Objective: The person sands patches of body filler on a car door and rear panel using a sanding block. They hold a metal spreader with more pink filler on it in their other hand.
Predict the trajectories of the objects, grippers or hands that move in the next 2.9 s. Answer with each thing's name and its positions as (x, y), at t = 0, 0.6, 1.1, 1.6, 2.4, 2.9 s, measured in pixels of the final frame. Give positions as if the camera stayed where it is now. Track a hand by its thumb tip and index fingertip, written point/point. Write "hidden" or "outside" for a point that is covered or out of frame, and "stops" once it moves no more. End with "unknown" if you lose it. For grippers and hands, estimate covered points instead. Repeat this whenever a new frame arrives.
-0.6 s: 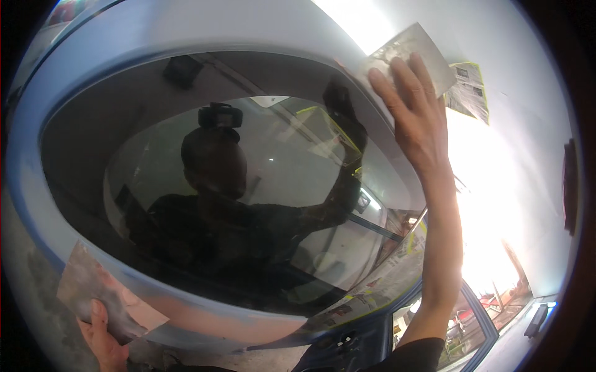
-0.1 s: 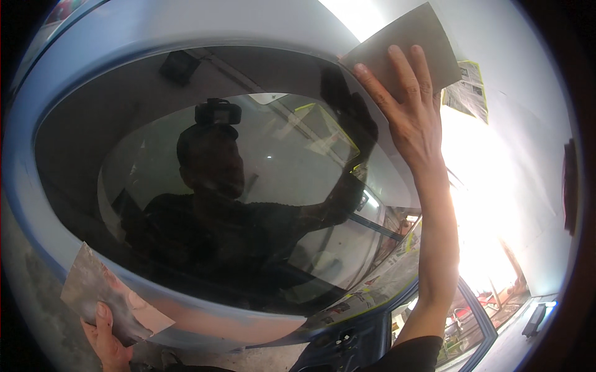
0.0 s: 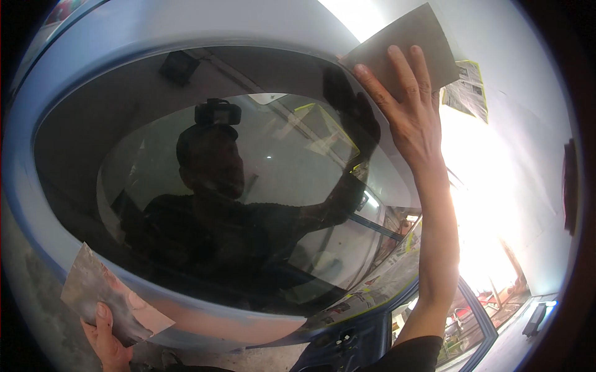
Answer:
gray sandpaper sheet: (404, 56) (409, 56) (419, 75) (420, 64) (412, 76) (408, 50)
right hand: (393, 95)/(361, 70) (396, 97)/(365, 70) (395, 113)/(378, 84) (403, 102)/(377, 71) (392, 109)/(370, 78) (416, 79)/(396, 40)

